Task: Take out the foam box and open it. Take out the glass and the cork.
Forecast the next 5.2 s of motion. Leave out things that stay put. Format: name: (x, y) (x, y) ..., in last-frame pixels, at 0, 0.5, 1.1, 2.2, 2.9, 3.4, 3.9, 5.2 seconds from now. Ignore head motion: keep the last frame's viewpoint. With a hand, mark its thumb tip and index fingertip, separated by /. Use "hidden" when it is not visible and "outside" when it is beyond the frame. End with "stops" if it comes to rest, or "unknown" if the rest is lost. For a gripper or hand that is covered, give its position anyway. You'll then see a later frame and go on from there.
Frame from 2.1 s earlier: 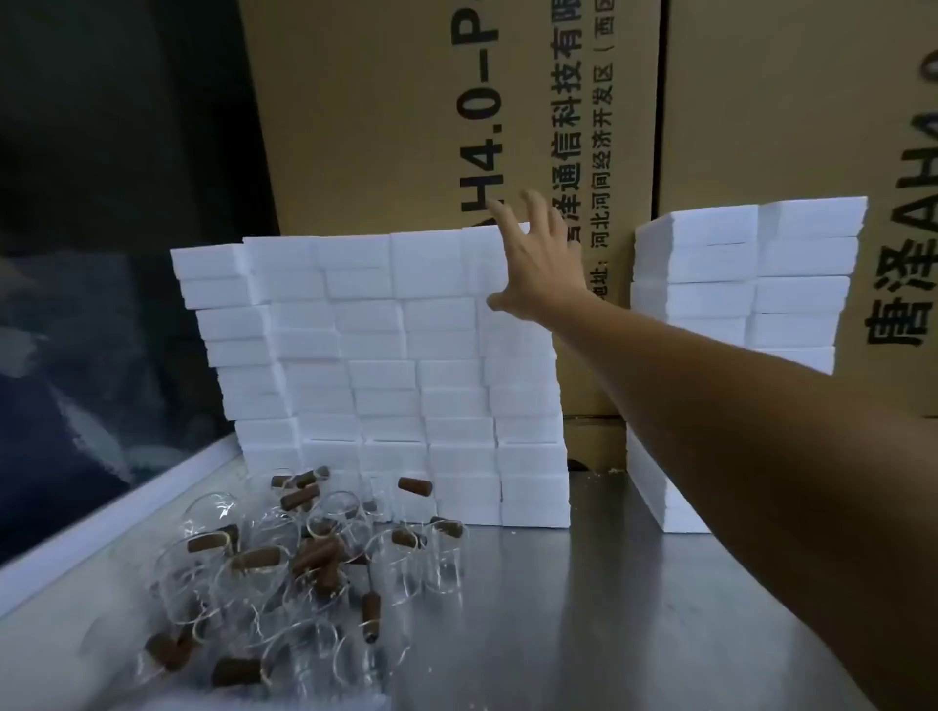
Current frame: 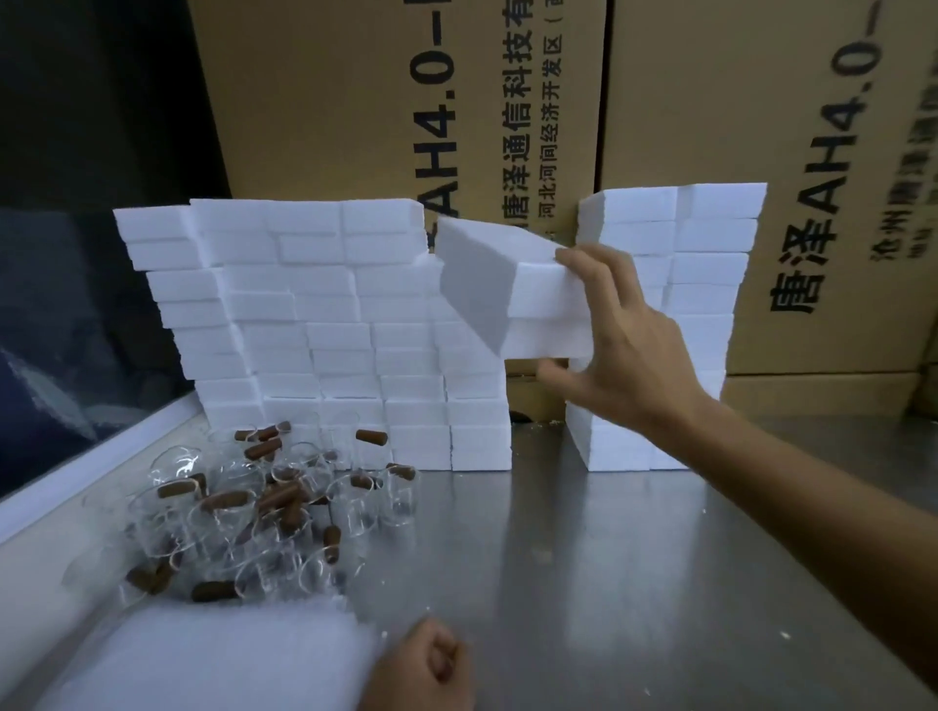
white foam box lid: hidden (545, 659) (534, 702) (575, 695) (527, 651) (496, 640) (522, 632) (522, 632)
white foam box base with molded cavity: hidden (521, 672) outside outside stops
glass cup with brown wooden handle: (355, 504) (355, 504) (355, 504) (355, 504) (355, 504) (355, 504) (355, 504) (510, 535)

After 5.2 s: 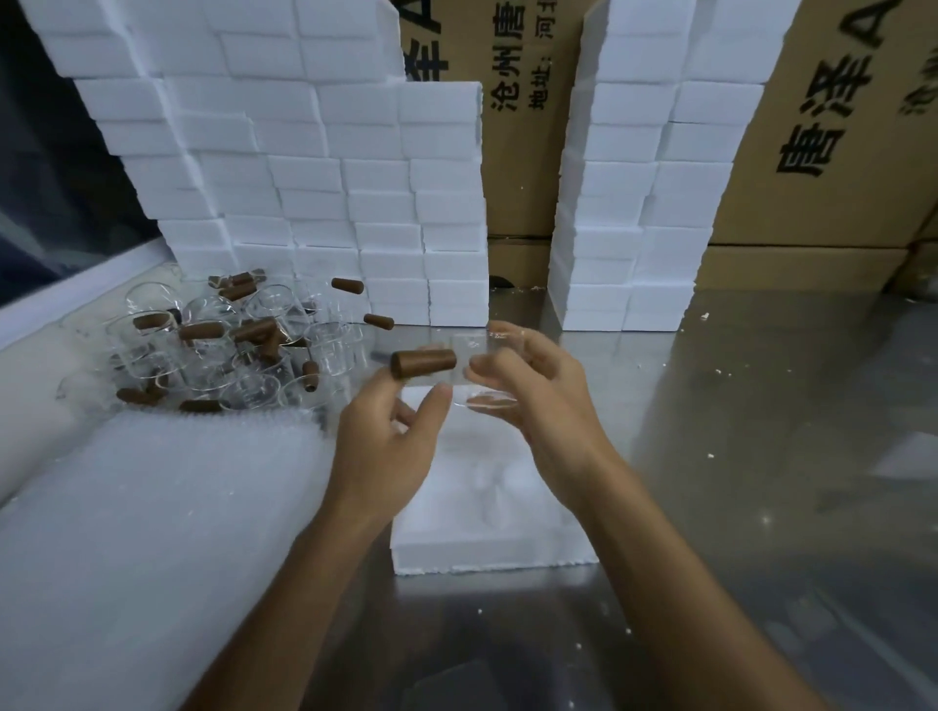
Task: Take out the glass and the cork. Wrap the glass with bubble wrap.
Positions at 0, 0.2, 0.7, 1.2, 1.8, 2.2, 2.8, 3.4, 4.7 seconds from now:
glass cup with brown wooden handle: (476, 369) (450, 379) (446, 410) (461, 426) (482, 395) (495, 385) (492, 388) (496, 387) (507, 369)
clear bubble wrap bag: (154, 550) (154, 550) (154, 550) (154, 550) (154, 550) (159, 540) (151, 542) (232, 489) (405, 397)
left hand: (443, 377)/(444, 353) (480, 384)/(436, 302) (480, 442)/(435, 324) (507, 496)/(490, 394) (486, 431)/(476, 379) (320, 406)/(289, 422) (265, 425)/(281, 439) (340, 368)/(351, 351) (422, 424)/(403, 444)
right hand: (475, 358)/(480, 322) (453, 364)/(456, 338) (414, 427)/(421, 372) (474, 457)/(460, 390) (476, 370)/(476, 342) (490, 363)/(498, 329) (487, 373)/(499, 329) (487, 375)/(500, 330) (491, 366)/(503, 314)

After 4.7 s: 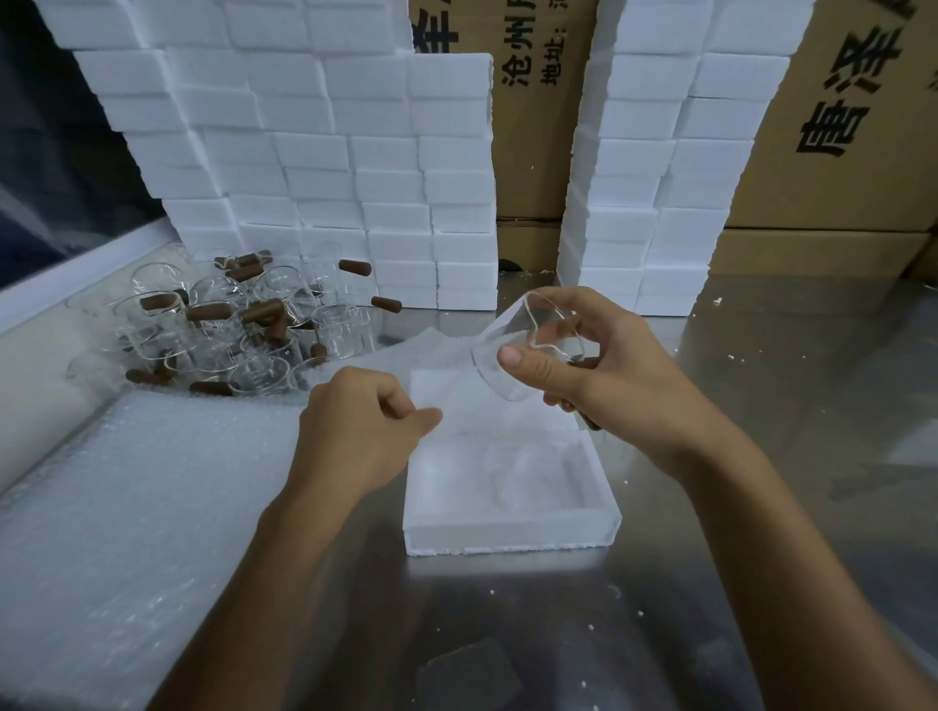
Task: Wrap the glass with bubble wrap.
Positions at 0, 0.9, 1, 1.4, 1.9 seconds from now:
glass cup with brown wooden handle: (525, 349) (490, 347) (491, 350) (517, 332) (464, 395)
clear bubble wrap bag: (418, 378) (417, 383) (423, 373) (441, 393) (433, 358)
left hand: (434, 406)/(416, 426) (418, 364)/(410, 372) (405, 374)/(395, 371) (411, 398)/(416, 388) (407, 400)/(404, 345)
right hand: (509, 345)/(520, 294) (512, 284)/(462, 335) (508, 288)/(461, 343) (542, 282)/(491, 323) (457, 338)/(445, 382)

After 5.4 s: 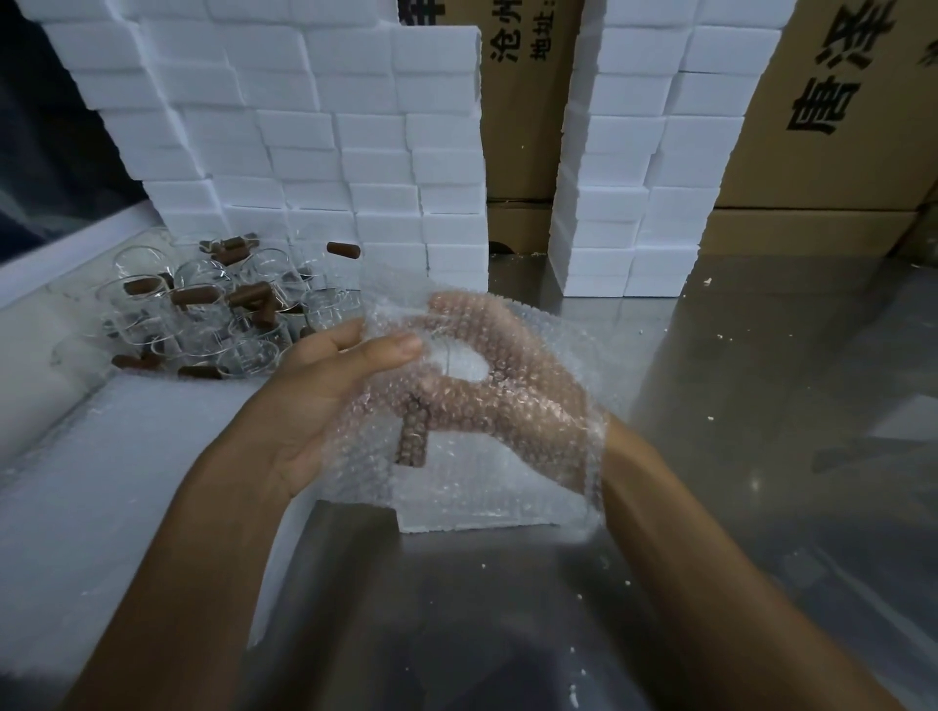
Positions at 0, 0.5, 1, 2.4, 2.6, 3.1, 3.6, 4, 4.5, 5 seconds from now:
glass cup with brown wooden handle: (418, 374) (375, 353) (430, 358) (427, 363) (430, 363) (444, 371) (468, 363) (471, 373) (466, 381) (445, 349)
clear bubble wrap bag: (469, 403) (415, 317) (445, 313) (441, 317) (440, 332) (441, 353) (460, 341) (473, 356) (466, 375) (449, 344)
left hand: (423, 344)/(395, 315) (352, 295)/(370, 291) (419, 317)/(405, 302) (446, 366)/(430, 318) (450, 366)/(433, 316) (469, 392)/(466, 335) (433, 327)/(400, 261) (526, 436)/(490, 316) (514, 440)/(460, 429) (470, 347)/(431, 321)

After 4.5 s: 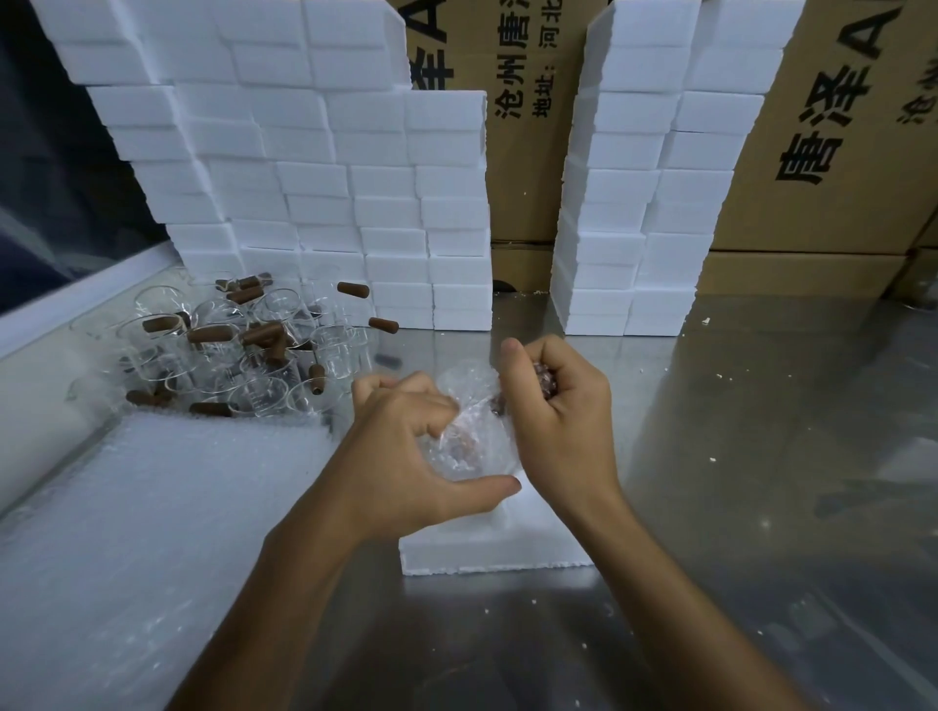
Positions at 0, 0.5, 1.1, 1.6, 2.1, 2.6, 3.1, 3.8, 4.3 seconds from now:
glass cup with brown wooden handle: (472, 425) (451, 393) (448, 401) (434, 408) (430, 454) (447, 435) (485, 403) (455, 386) (463, 375)
clear bubble wrap bag: (472, 419) (455, 388) (450, 398) (437, 405) (431, 452) (449, 432) (491, 407) (456, 385) (468, 375)
left hand: (518, 485)/(466, 473) (476, 393)/(438, 367) (499, 429)/(450, 355) (471, 404)/(430, 407) (437, 363)/(419, 397) (404, 341)/(444, 399) (448, 381)/(479, 378) (437, 416)/(436, 351) (462, 423)/(432, 339)
right hand: (509, 345)/(513, 390) (505, 344)/(484, 372) (465, 384)/(456, 384) (434, 411)/(436, 377) (395, 499)/(402, 438) (419, 463)/(417, 431) (493, 388)/(454, 374) (466, 385)/(474, 347) (514, 363)/(517, 329)

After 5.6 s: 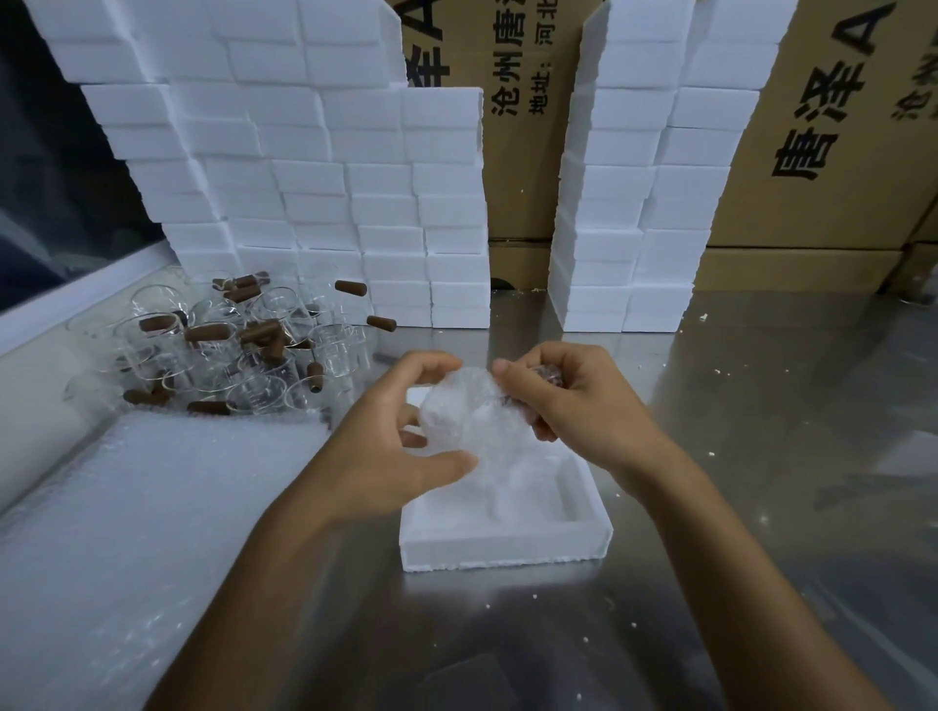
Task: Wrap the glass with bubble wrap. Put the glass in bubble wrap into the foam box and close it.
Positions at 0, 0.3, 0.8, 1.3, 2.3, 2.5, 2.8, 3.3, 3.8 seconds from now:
white foam box lid: (481, 418) (481, 418) (481, 418) (481, 418) (481, 418) (481, 418) (495, 380) (503, 447) (509, 462)
glass cup with brown wooden handle: (472, 418) (463, 468) (462, 465) (465, 465) (466, 460) (466, 460) (466, 460) hidden hidden
clear bubble wrap bag: (475, 416) (466, 465) (467, 465) (470, 465) (476, 460) (476, 460) (476, 460) hidden hidden
left hand: (479, 458)/(470, 363) (471, 502)/(479, 411) (464, 498)/(472, 410) (482, 494)/(467, 415) (478, 427)/(442, 374) (431, 404)/(413, 387) (414, 364)/(409, 350) (409, 387)/(393, 405) (429, 410)/(420, 404)
right hand: (494, 358)/(506, 393) (467, 409)/(485, 434) (502, 437)/(500, 443) (515, 464)/(506, 453) (541, 407)/(544, 414) (546, 401)/(560, 392) (576, 340)/(582, 340) (548, 389)/(571, 410) (545, 408)/(570, 422)

